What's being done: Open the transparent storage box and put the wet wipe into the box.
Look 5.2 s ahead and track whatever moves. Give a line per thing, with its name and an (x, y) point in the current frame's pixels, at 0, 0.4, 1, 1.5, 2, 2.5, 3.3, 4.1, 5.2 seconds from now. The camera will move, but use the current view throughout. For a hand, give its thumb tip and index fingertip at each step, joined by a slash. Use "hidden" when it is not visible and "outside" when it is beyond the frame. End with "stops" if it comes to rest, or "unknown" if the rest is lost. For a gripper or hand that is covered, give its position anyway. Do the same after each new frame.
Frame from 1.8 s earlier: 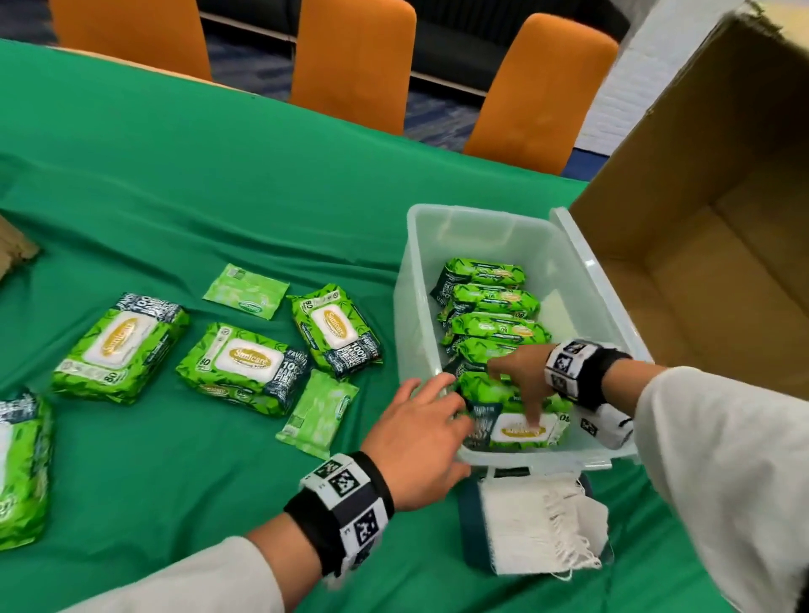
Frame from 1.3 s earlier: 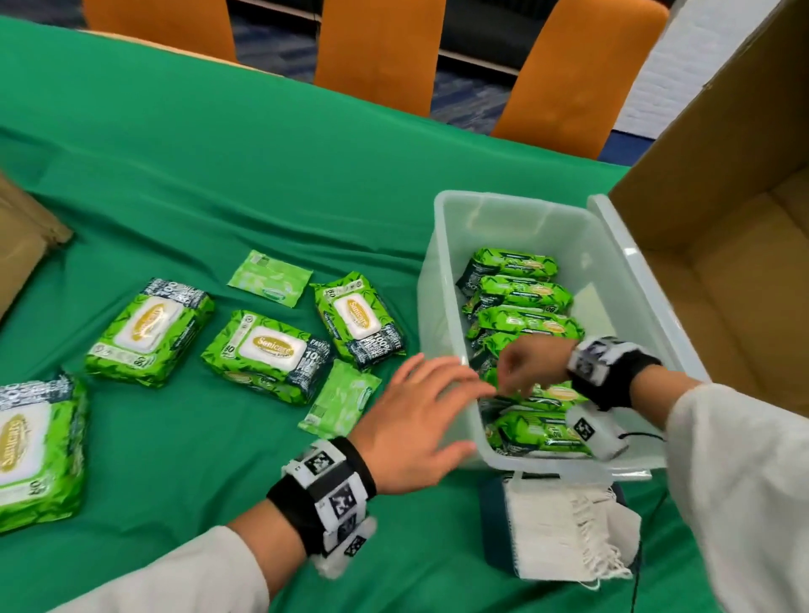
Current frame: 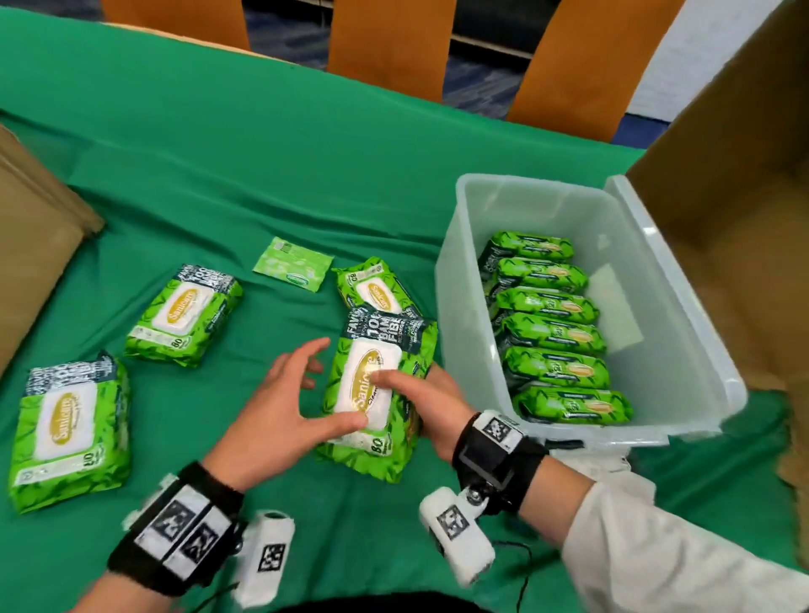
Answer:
large green wet wipe pack: (375, 392) (579, 498) (680, 316) (609, 321) (606, 304) (589, 314) hidden (562, 350) (556, 347)
left hand: (373, 431)/(339, 336) (542, 518)/(577, 382) (589, 344)/(590, 291) (560, 333)/(559, 282) (576, 316)/(563, 271) (578, 332)/(552, 276) (569, 363)/(566, 341) (563, 330)/(529, 339) (547, 317)/(527, 332)
right hand: (369, 386)/(376, 359) (541, 510)/(532, 397) (669, 338)/(690, 282) (605, 362)/(593, 357) (597, 353)/(592, 357) (585, 358)/(575, 352) (597, 347)/(587, 344) (581, 346)/(589, 337) (550, 342)/(563, 337)

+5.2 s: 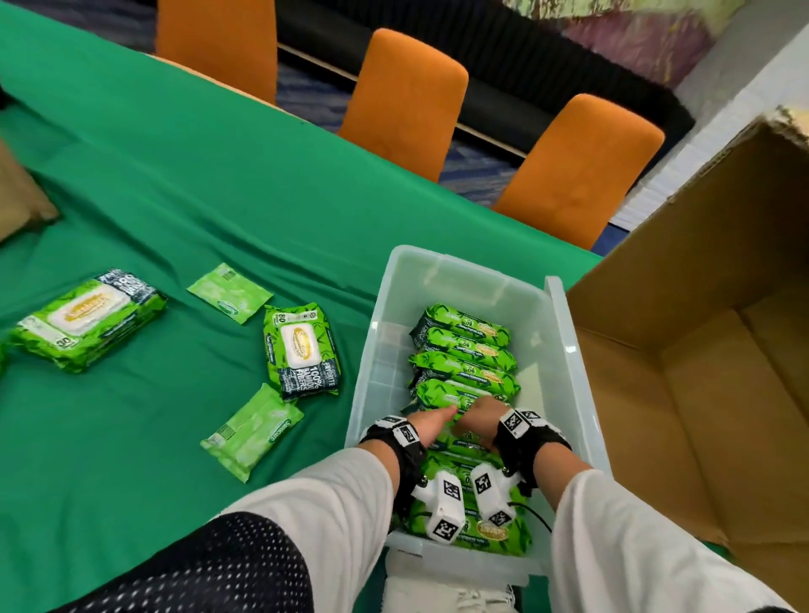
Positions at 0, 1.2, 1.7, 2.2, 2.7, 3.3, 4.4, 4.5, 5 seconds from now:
large green wet wipe pack: (460, 436) (465, 436) (465, 436) (461, 461) (461, 443) (467, 444) stops
large green wet wipe pack: outside outside outside outside outside outside outside outside (176, 408)
left hand: (452, 401)/(436, 413) (451, 362)/(433, 359) (431, 373)/(412, 388) (465, 408)/(443, 425) (443, 426)/(436, 435) (446, 358)/(436, 349) outside outside (81, 392)/(91, 337)
right hand: (453, 429)/(469, 426) (449, 379)/(469, 352) (443, 387)/(471, 355) (460, 476)/(476, 418) (460, 433)/(479, 438) (444, 390)/(440, 382) (155, 421)/(155, 421) (143, 420)/(150, 424) (152, 400)/(190, 384)

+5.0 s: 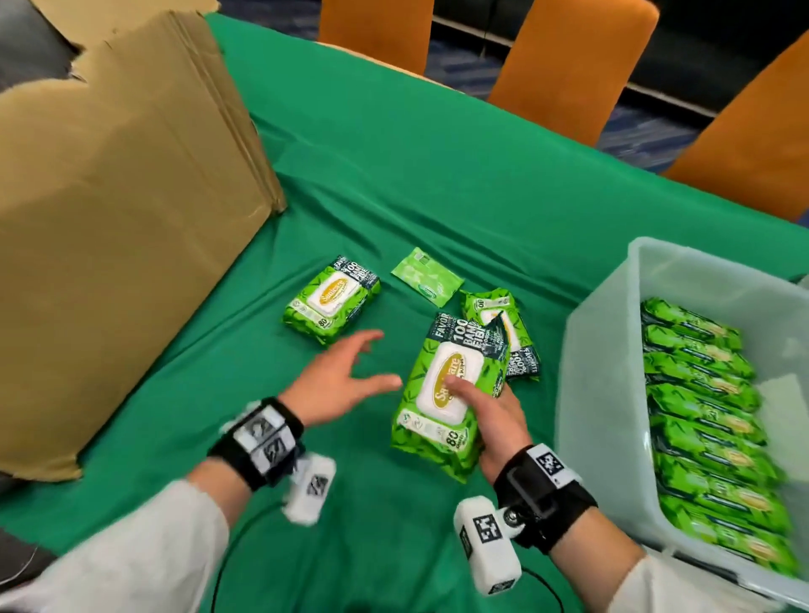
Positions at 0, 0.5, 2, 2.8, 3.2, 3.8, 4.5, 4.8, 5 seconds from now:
large green wet wipe pack: (449, 392) (447, 415) (556, 455) (508, 438) (595, 437) (714, 483) outside (787, 363) (667, 354)
large green wet wipe pack: (332, 298) (345, 294) (394, 423) (443, 404) (502, 378) (582, 405) outside (664, 340) hidden
left hand: (393, 375)/(374, 325) (354, 327)/(320, 268) (418, 418)/(392, 395) (493, 445)/(447, 368) (590, 473)/(488, 335) (615, 436)/(604, 371) (716, 416)/(711, 380) (652, 456)/(633, 398) (682, 494)/(649, 408)
right hand: (443, 386)/(456, 371) (444, 399)/(465, 398) (551, 420)/(524, 414) (497, 407)/(481, 393) (543, 419)/(560, 373) (674, 429)/(571, 386) outside (729, 331)/(706, 331) (627, 340)/(659, 329)

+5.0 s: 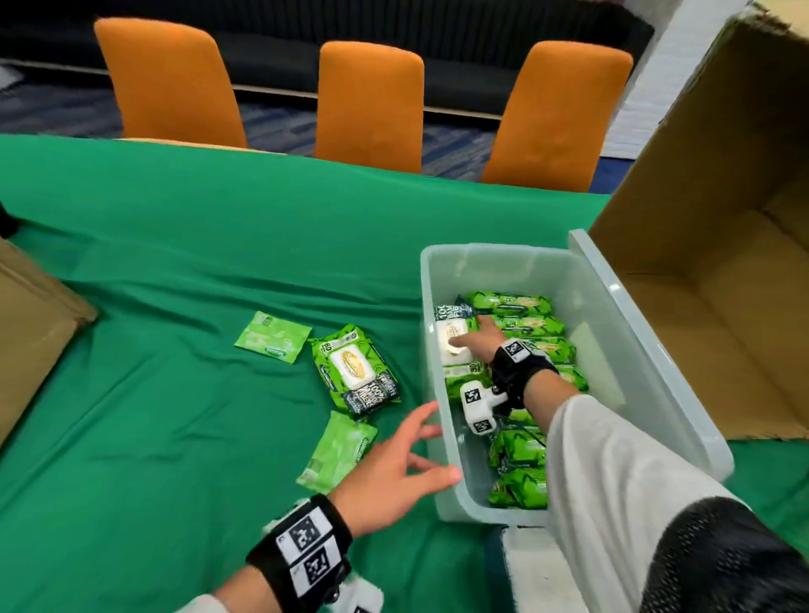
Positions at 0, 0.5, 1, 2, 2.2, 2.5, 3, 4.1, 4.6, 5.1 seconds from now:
large green wet wipe pack: (460, 345) (457, 337) (455, 325) (462, 331) (461, 329) (462, 330) (458, 333) hidden hidden hidden
large green wet wipe pack: (354, 370) (354, 370) (354, 370) (354, 370) (354, 370) (354, 370) (354, 369) (483, 306) (483, 313) (493, 318)
left hand: (464, 479)/(442, 402) (482, 500)/(473, 417) (488, 495)/(459, 472) (485, 489)/(462, 473) (483, 490)/(463, 474) (476, 490)/(465, 468) (350, 368)/(325, 378) (446, 302)/(428, 283) (476, 414)/(477, 378) (476, 412)/(479, 383)
right hand: (448, 339)/(478, 318) (459, 397)/(437, 344) (461, 381)/(437, 332) (456, 355)/(440, 317) (446, 347)/(441, 321) (460, 338)/(448, 332) (458, 354)/(447, 326) (487, 303)/(485, 301) (502, 307)/(520, 277) (506, 312)/(530, 304)

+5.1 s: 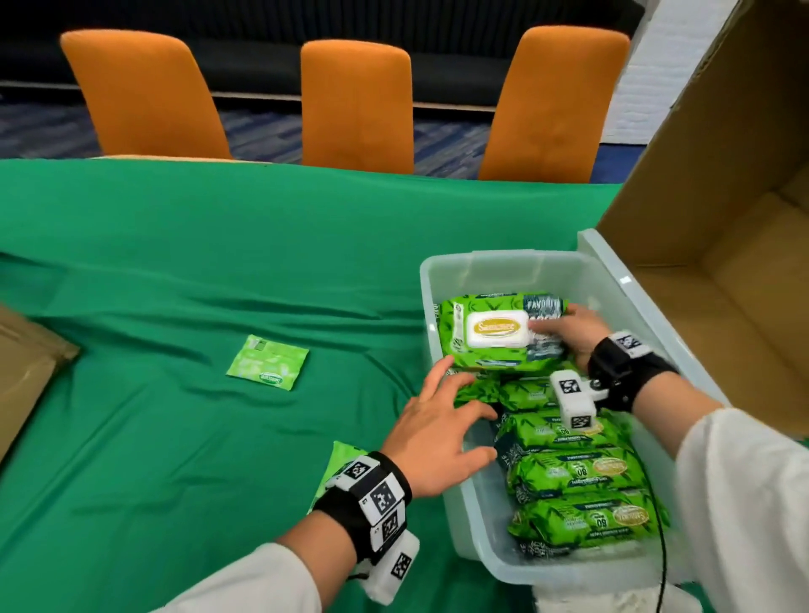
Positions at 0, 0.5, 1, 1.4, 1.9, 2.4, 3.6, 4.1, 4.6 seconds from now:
large green wet wipe pack: (502, 331) (513, 341) (465, 334) (461, 328) (468, 332) stops
small light green wipe packet: (268, 361) (268, 361) (268, 361) (268, 361) (268, 361) (267, 360) (271, 361) (341, 488) (377, 529)
small light green wipe packet: (339, 468) (339, 468) (339, 468) (339, 468) (339, 468) (341, 490) (352, 493) (371, 460) (463, 502)
left hand: (494, 449)/(495, 413) (491, 448)/(493, 416) (491, 447)/(492, 414) (498, 446)/(496, 414) (312, 478)/(314, 466) (245, 398)/(262, 365) (253, 362)/(257, 340) (296, 511)/(334, 493) (366, 582)/(360, 553)
right hand: (517, 326)/(541, 313) (494, 344)/(524, 319) (452, 352)/(464, 304) (439, 347)/(445, 309) (371, 376)/(370, 355) (313, 506)/(364, 484) (336, 504)/(336, 491) (369, 459)/(333, 469) (402, 552)/(417, 495)

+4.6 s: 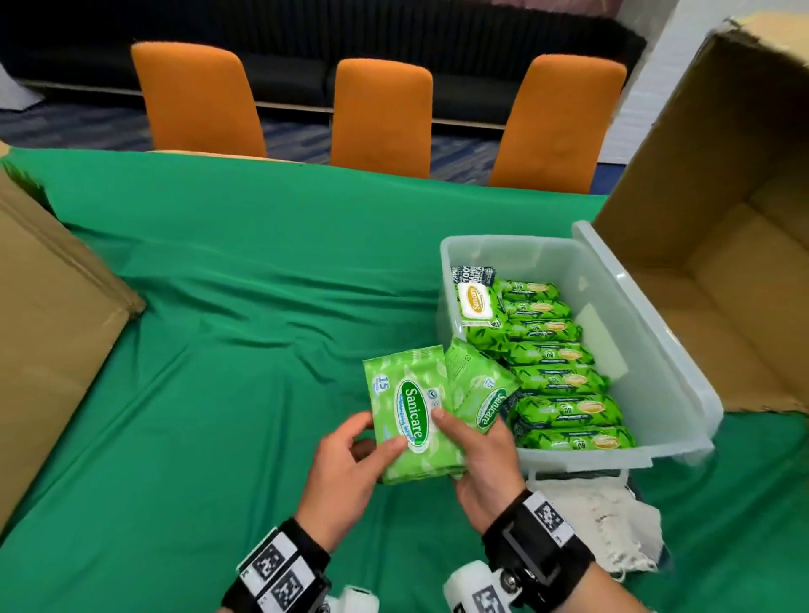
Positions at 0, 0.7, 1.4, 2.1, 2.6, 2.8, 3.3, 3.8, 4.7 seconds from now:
small light green wipe packet: (412, 413) (553, 307) (554, 295) (533, 290) (599, 290) stops
small light green wipe packet: (478, 389) (672, 412) (676, 396) (658, 399) (661, 380) (650, 365) (622, 372) (624, 359) (564, 324)
left hand: (408, 437)/(402, 422) (553, 333)/(553, 326) (566, 325)/(561, 300) (534, 309)/(554, 290) (649, 310)/(619, 334) (650, 347)/(633, 342) (601, 374)/(602, 360) (609, 361)/(598, 342) (558, 332)/(521, 317)
right hand: (434, 416)/(443, 388) (655, 419)/(649, 399) (660, 413)/(647, 384) (643, 418)/(625, 387) (642, 399)/(644, 360) (643, 399)/(646, 333) (622, 377)/(625, 349) (621, 366)/(613, 357) (613, 367)/(613, 347)

